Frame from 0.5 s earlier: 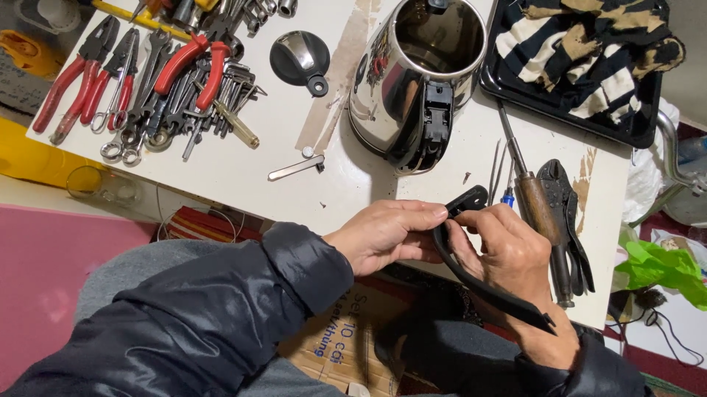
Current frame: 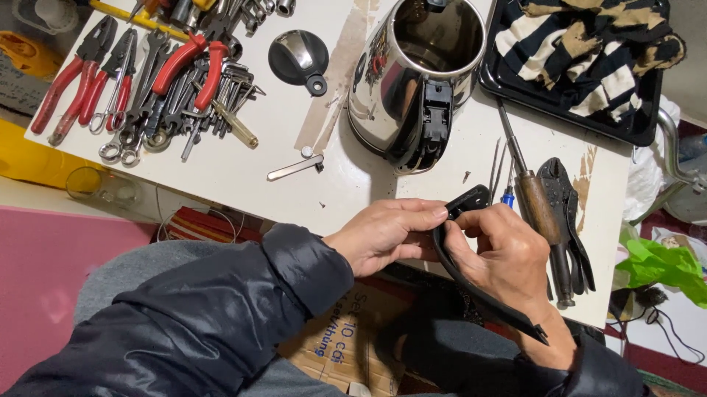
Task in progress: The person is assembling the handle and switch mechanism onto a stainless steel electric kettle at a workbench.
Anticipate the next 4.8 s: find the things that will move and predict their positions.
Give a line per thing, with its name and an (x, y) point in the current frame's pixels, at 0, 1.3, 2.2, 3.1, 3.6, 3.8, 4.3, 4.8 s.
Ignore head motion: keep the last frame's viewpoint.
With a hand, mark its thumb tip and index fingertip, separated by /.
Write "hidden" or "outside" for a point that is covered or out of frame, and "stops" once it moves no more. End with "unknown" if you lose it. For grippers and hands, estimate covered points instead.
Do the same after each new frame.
curved black plastic kettle handle: (460, 277) (455, 279) (452, 270) (433, 298) (420, 284) (416, 272) (402, 244) (421, 216)
left hand: (448, 211)/(451, 208) (447, 213)/(448, 210) (436, 216)/(452, 211) (419, 238)/(440, 227) (400, 233)/(419, 213) (383, 225)/(404, 203) (374, 205)/(390, 182) (361, 189)/(382, 179)
right hand: (449, 221)/(458, 228) (450, 218)/(451, 219) (483, 195)/(485, 195) outside/(497, 289) (496, 365)/(455, 341) (468, 321)/(455, 291) (418, 244)/(402, 222) (444, 225)/(432, 209)

